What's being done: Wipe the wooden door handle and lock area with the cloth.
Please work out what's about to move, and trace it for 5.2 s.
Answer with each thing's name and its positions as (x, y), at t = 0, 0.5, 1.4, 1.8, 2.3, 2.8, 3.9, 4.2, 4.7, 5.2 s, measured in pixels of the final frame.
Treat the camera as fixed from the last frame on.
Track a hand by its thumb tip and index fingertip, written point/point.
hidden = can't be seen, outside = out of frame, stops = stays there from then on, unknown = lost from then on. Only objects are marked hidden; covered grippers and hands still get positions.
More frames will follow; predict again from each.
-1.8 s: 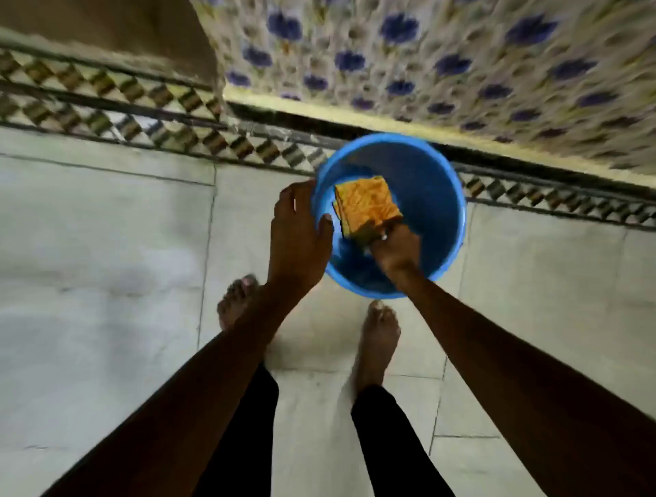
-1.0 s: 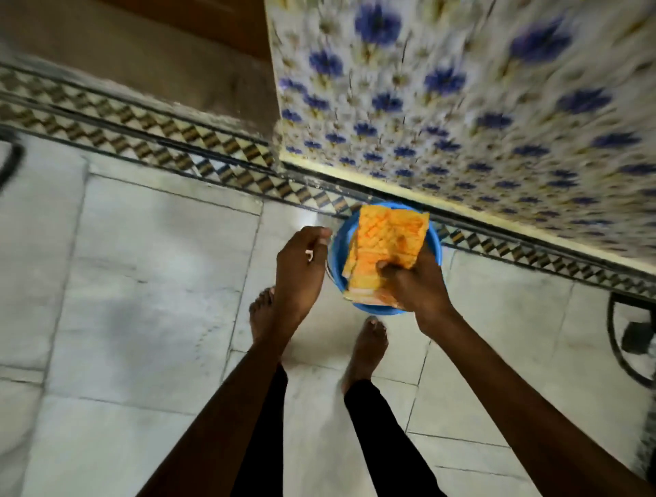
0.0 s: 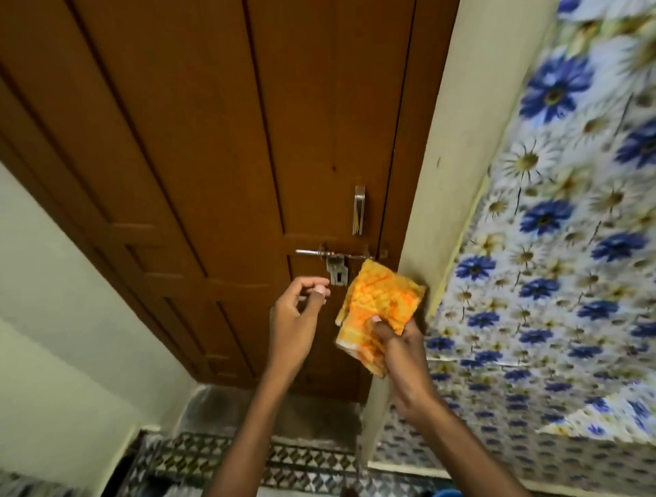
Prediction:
yellow-orange cloth: (377, 310) (384, 187) (355, 213) (359, 219) (364, 232) (364, 229) (374, 225) (366, 239) (367, 213) (369, 218)
left hand: (320, 286)/(328, 282) (317, 179)/(314, 150) (319, 166)/(319, 135) stops
right hand: (373, 314)/(375, 301) (370, 214)/(387, 182) (349, 230)/(355, 208) (355, 231)/(363, 214) (371, 231)/(383, 219) (363, 228)/(365, 213) (376, 227)/(383, 220) (365, 238)/(367, 230) (378, 207)/(368, 203) (372, 211)/(376, 202)

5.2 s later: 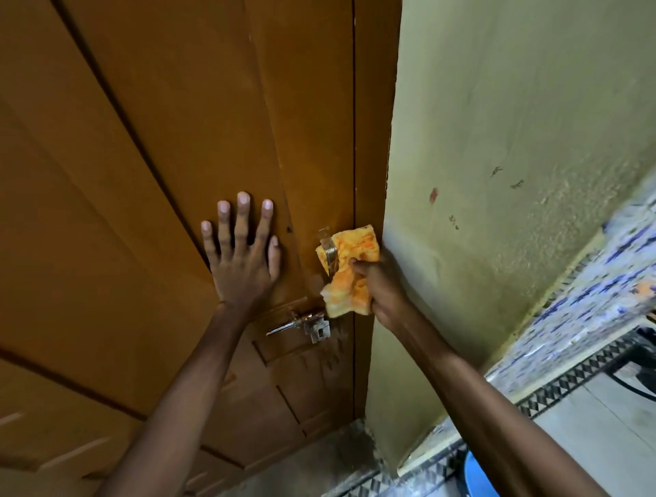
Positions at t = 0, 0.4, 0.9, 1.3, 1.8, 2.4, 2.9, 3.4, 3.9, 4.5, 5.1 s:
yellow-orange cloth: (348, 270) (346, 246) (343, 272) (338, 265) (329, 270) (363, 315) (352, 307) (337, 320) (320, 326) (321, 366) (300, 347)
left hand: (271, 234)/(259, 201) (268, 235)/(251, 199) (259, 237)/(240, 202) (257, 237)/(240, 201) (256, 244)/(238, 206) (257, 251)/(233, 218) (261, 262)/(237, 235) stops
right hand: (350, 262)/(346, 249) (339, 274)/(330, 242) (322, 304)/(322, 280) (316, 302)/(312, 279) (308, 292)/(304, 283) (368, 337)/(355, 308) (331, 323)/(349, 297) (314, 341)/(323, 305) (305, 356)/(304, 315) (345, 348)/(319, 351) (325, 328)/(301, 324)

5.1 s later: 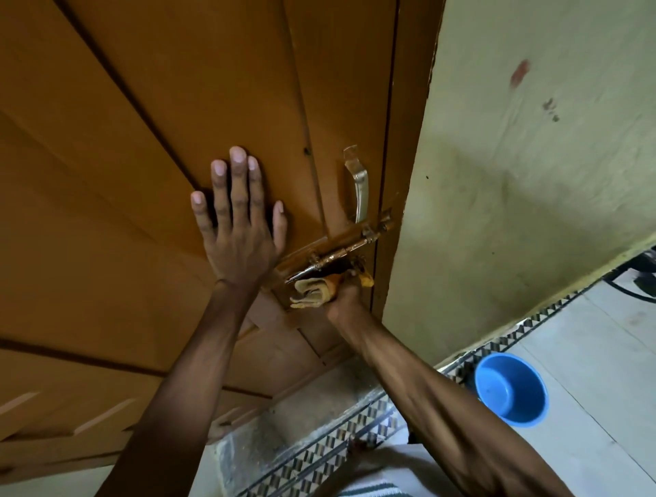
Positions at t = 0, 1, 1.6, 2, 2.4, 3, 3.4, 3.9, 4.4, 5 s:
yellow-orange cloth: (323, 289) (370, 306) (326, 283) (332, 284) (332, 295) (384, 243) (344, 260) (317, 273) (317, 274) (280, 314)
left hand: (276, 200)/(246, 164) (274, 197)/(244, 160) (276, 199)/(245, 161) (279, 199)/(250, 163) (278, 198)/(248, 160) (276, 197)/(246, 160) (277, 199)/(246, 161) (265, 201)/(245, 162) (258, 214)/(252, 177) (258, 215)/(251, 176)
right hand: (348, 267)/(321, 265) (382, 290)/(366, 290) (342, 261)/(331, 256) (347, 266)/(333, 260) (345, 282)/(339, 277) (388, 250)/(384, 234) (337, 292)/(327, 255) (310, 300)/(287, 268) (300, 300)/(288, 274) (277, 340)/(251, 327)

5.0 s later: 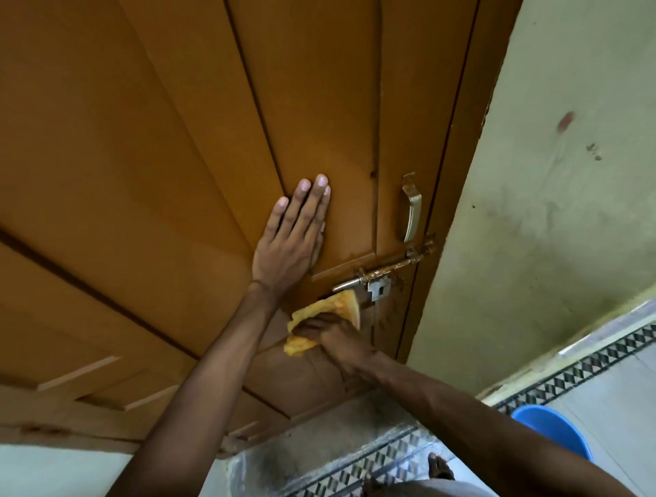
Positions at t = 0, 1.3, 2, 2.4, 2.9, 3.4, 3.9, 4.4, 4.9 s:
yellow-orange cloth: (324, 320) (366, 295) (407, 277) (383, 280) (402, 281) (384, 311) (361, 304) (372, 320) (433, 316)
left hand: (324, 225)/(327, 190) (319, 223)/(321, 186) (325, 225)/(327, 189) (325, 226)/(327, 190) (322, 224)/(325, 189) (322, 225)/(325, 189) (323, 224)/(325, 188) (319, 221)/(319, 182) (353, 319)/(362, 310)
right hand: (320, 343)/(297, 329) (354, 290)/(354, 274) (416, 260)/(423, 251) (372, 281)/(369, 267) (407, 261)/(414, 252) (394, 286)/(396, 287) (387, 287)/(382, 285) (388, 303)/(384, 304) (441, 295)/(435, 293)

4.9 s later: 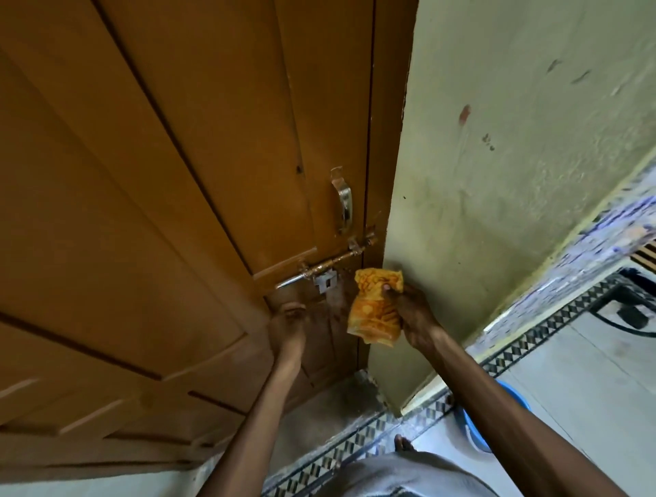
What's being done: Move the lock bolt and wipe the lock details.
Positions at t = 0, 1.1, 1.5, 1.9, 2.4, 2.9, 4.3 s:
yellow-orange cloth: (375, 305) (374, 287) (350, 299) (339, 302) (363, 337) (342, 308) (339, 298)
left hand: (300, 315)/(307, 306) (283, 279)/(286, 282) (284, 278)/(286, 282) (286, 279)/(286, 281) stops
right hand: (381, 284)/(378, 283) (381, 261)/(386, 253) (355, 266)/(341, 280) (350, 262)/(334, 281) (360, 308)/(343, 313) (338, 282)/(333, 287) (343, 316)/(329, 284)

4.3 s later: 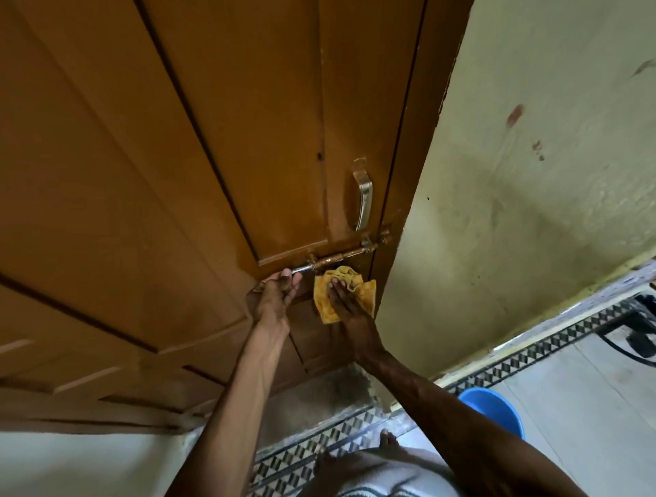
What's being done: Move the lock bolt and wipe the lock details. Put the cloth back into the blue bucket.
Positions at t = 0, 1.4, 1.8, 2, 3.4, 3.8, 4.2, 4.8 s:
yellow-orange cloth: (344, 294) (326, 289) (345, 288) (350, 265) (364, 334) (399, 373) (449, 424) outside
left hand: (294, 273)/(293, 273) (296, 280)/(294, 274) (296, 280)/(294, 273) (295, 280)/(294, 274) (316, 297)/(325, 304) (377, 368)/(372, 357) (429, 414)/(400, 403) outside/(484, 478)
right hand: (346, 312)/(335, 278) (348, 268)/(350, 273) (354, 268)/(355, 267) (351, 252)/(357, 244) (377, 311)/(370, 298) (412, 350)/(404, 342) (464, 429)/(443, 398) outside/(542, 492)

